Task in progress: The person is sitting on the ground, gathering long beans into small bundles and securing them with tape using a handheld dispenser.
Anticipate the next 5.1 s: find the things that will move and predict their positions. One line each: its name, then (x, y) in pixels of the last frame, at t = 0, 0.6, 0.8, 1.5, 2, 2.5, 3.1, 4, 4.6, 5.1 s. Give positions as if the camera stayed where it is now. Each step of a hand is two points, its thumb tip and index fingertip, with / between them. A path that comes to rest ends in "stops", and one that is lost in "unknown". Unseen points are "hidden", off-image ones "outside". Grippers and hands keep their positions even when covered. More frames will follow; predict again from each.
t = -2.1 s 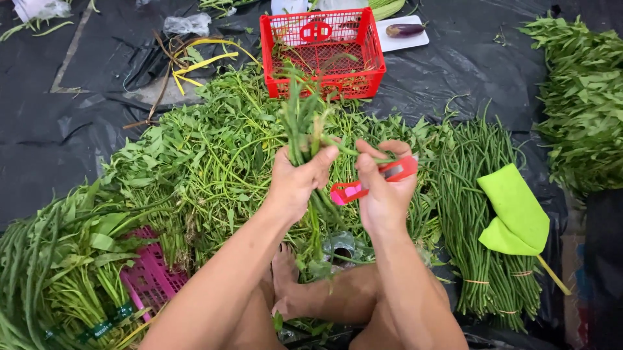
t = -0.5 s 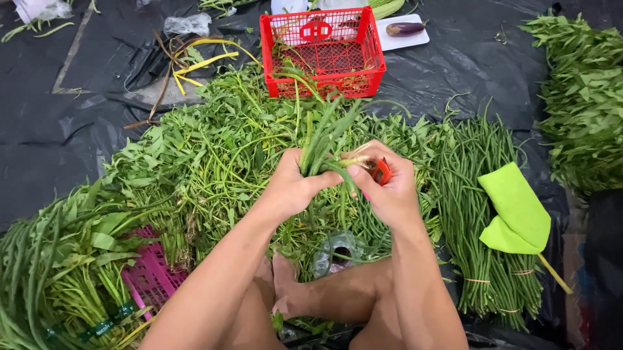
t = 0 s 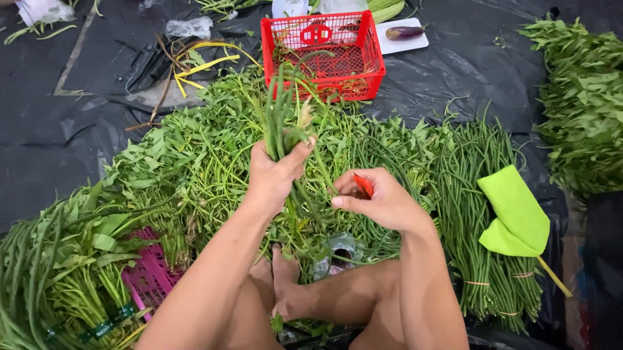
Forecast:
bunch of long beans and greens: (279, 136) (260, 133) (270, 133) (286, 141) (294, 136) (302, 142) (255, 128) (81, 160) (84, 201) (100, 193)
red and pink utility knife: (364, 185) (394, 158) (384, 190) (365, 160) (337, 186) (330, 198) (353, 178) (294, 229) (315, 199) (320, 190)
left hand: (309, 142)/(306, 147) (292, 131)/(285, 130) (300, 138)/(295, 137) (307, 144)/(301, 161) (311, 143)/(310, 157) (328, 144)/(320, 151) (286, 129)/(278, 137) (108, 138)/(113, 157) outside/(20, 206) (14, 157)/(48, 189)
right hand: (338, 203)/(333, 197) (379, 157)/(379, 154) (362, 195)/(361, 189) (351, 143)/(348, 131) (306, 188)/(325, 151) (303, 197)/(316, 208) (338, 167)/(340, 167) (275, 223)/(274, 211) (301, 195)/(296, 192) (306, 188)/(314, 202)

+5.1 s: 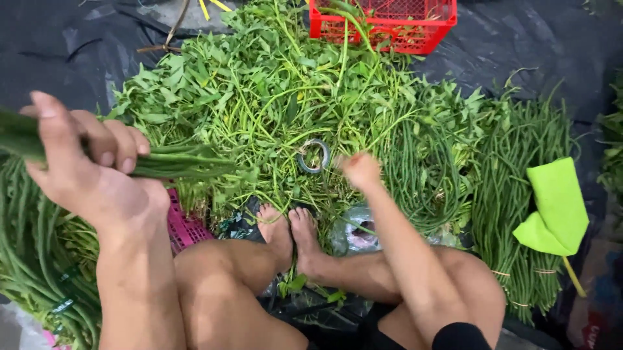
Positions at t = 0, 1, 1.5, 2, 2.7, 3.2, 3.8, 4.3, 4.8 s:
bunch of long beans and greens: (141, 160) (275, 117) (333, 137) (265, 97) (330, 115) (372, 121) (384, 132) (366, 117) (368, 117)
red and pink utility knife: (356, 163) (395, 178) (396, 186) (417, 174) (423, 196) (385, 211) (402, 196) (406, 208) (420, 220)
left hand: (35, 107)/(79, 150) (324, 143)/(297, 132) (384, 158)/(367, 153) (313, 92)/(307, 87) (370, 152)/(361, 131) (413, 141)/(395, 143) (418, 153)/(411, 147) (401, 127)/(388, 131) (383, 105)/(395, 127)
right hand: (340, 158)/(349, 175) (371, 169)/(367, 165) (371, 181)/(374, 172) (386, 166)/(388, 156) (451, 153)/(438, 155) (412, 158)/(395, 177) (373, 190)/(377, 183) (383, 194)/(382, 182) (394, 193)/(396, 183)

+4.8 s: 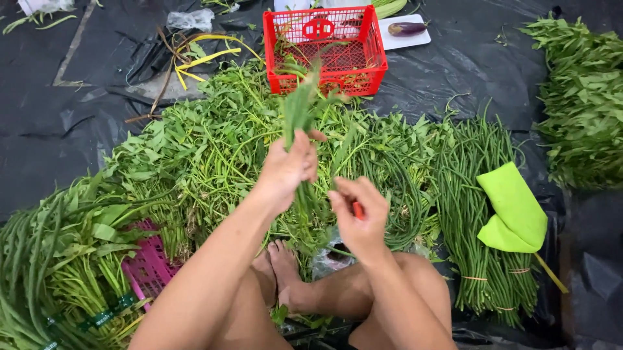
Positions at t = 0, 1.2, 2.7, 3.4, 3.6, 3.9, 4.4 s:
bunch of long beans and greens: (299, 131) (314, 157) (301, 161) (357, 185) (358, 185) (346, 185) (277, 187)
red and pink utility knife: (357, 210) (348, 214) (334, 208) (373, 201) (374, 197) (372, 199) (316, 208)
left hand: (304, 120)/(325, 138) (311, 164)/(325, 169) (299, 112)/(302, 139) (352, 214)/(348, 201) (363, 211)/(353, 193) (347, 210)/(345, 190) (279, 210)/(273, 201)
right hand: (334, 191)/(332, 182) (315, 206)/(339, 192) (306, 207)/(318, 203) (367, 172)/(373, 145) (372, 163)/(383, 145) (363, 165)/(372, 144) (292, 207)/(305, 193)

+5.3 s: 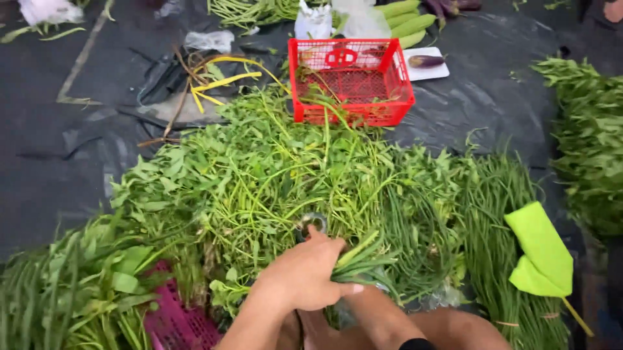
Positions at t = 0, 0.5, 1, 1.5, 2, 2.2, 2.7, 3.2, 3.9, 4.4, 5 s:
bunch of long beans and greens: (355, 264) (314, 181) (319, 177) (349, 182) (346, 189) (353, 193) (351, 200) (350, 198) (351, 202) (353, 202) (343, 206)
red and pink utility knife: hidden hidden (376, 206) (396, 242) (400, 247) (408, 247) (408, 247) (417, 242) (428, 248) (399, 225) (409, 236)
roll of green printed tape: (312, 227) (318, 215) (366, 176) (388, 201) (391, 205) (397, 213) (376, 235) (380, 238) (373, 245) (370, 237) (360, 246)
left hand: (351, 290)/(334, 270) (322, 198)/(314, 194) (334, 187)/(334, 198) (372, 200)/(360, 207) (370, 219)/(367, 211) (377, 224)/(379, 213) (363, 231)/(363, 225) (367, 232)/(364, 225) (367, 233)/(362, 227) (357, 229)/(353, 223) (345, 229)/(343, 232)
right hand: (316, 229)/(314, 222) (322, 212)/(329, 199) (360, 193)/(362, 168) (380, 227)/(385, 208) (376, 228)/(386, 214) (389, 225)/(388, 213) (382, 228)/(379, 226) (390, 222)/(386, 221) (379, 220)/(376, 221) (389, 213)/(384, 215) (378, 232)/(374, 226)

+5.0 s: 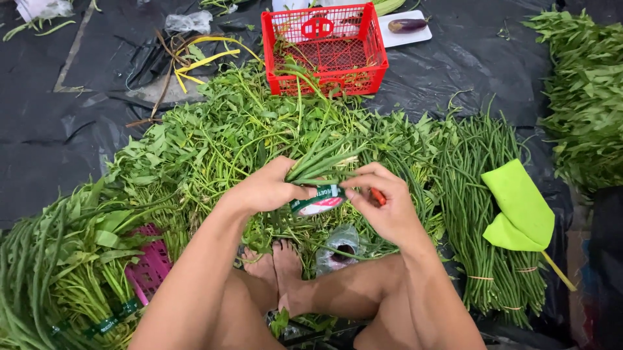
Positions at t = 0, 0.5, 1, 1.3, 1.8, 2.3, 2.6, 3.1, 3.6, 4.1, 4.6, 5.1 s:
bunch of long beans and greens: (310, 168) (306, 181) (282, 134) (315, 150) (339, 167) (332, 173) (328, 169) (329, 165) (323, 161) (321, 157) (321, 157) (287, 135)
red and pink utility knife: (378, 196) (364, 214) (359, 209) (380, 195) (379, 204) (388, 177) (384, 179) (388, 177) (388, 191) (387, 192) (383, 194) (376, 181)
roll of green printed tape: (317, 200) (309, 228) (328, 208) (345, 176) (356, 179) (346, 186) (343, 179) (342, 177) (346, 170) (348, 171) (346, 171) (360, 192)
left hand: (312, 191)/(312, 194) (305, 209)/(307, 212) (296, 158)/(301, 149) (336, 186)/(330, 167) (341, 193)/(339, 184) (326, 196)/(326, 197) (327, 191)/(327, 193) (323, 188)/(329, 185) (321, 178)/(323, 176) (321, 179)/(321, 176) (322, 182)/(319, 175) (295, 141)/(294, 169)
right hand: (348, 194)/(343, 188) (327, 223)/(318, 213) (329, 211)/(326, 194) (359, 175)/(371, 163) (374, 169)/(373, 164) (376, 168)/(368, 174) (364, 179)/(362, 171) (371, 167)/(367, 169) (374, 165)/(369, 165) (372, 164)/(367, 168) (370, 168)/(365, 169) (355, 178)/(362, 176)

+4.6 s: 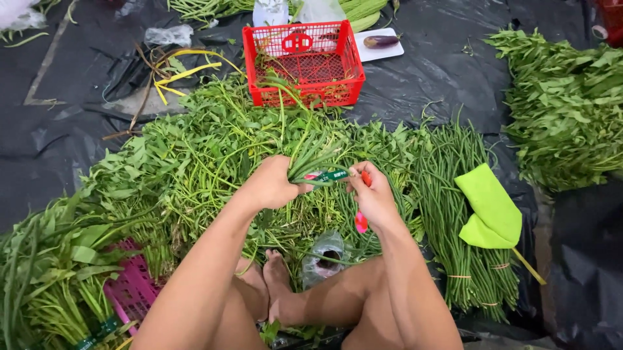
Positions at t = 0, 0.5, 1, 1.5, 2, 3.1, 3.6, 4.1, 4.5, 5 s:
bunch of long beans and greens: (305, 163) (272, 143) (283, 151) (315, 176) (327, 179) (324, 177) (328, 168) (324, 172) (326, 177) (322, 183)
red and pink utility knife: (364, 197) (358, 185) (329, 215) (341, 206) (350, 201) (355, 198) (350, 198) (349, 200) (351, 198) (354, 194)
roll of green printed tape: (329, 177) (342, 196) (297, 223) (317, 213) (325, 221) (318, 206) (324, 196) (323, 212) stops
left hand: (307, 187)/(303, 182) (280, 148)/(279, 176) (293, 161)/(289, 163) (299, 197)/(300, 167) (320, 204)/(312, 181) (313, 180)/(324, 173) (310, 166)/(318, 155) (319, 174)/(319, 166) (323, 181)/(321, 174) (320, 187)/(320, 185)
right hand: (352, 173)/(347, 174) (337, 183)/(344, 181) (313, 220)/(312, 215) (322, 199)/(321, 195) (327, 194)/(331, 192) (334, 189)/(332, 188) (327, 193)/(323, 189) (331, 194)/(328, 193) (331, 191)/(331, 190) (332, 188)/(331, 190)

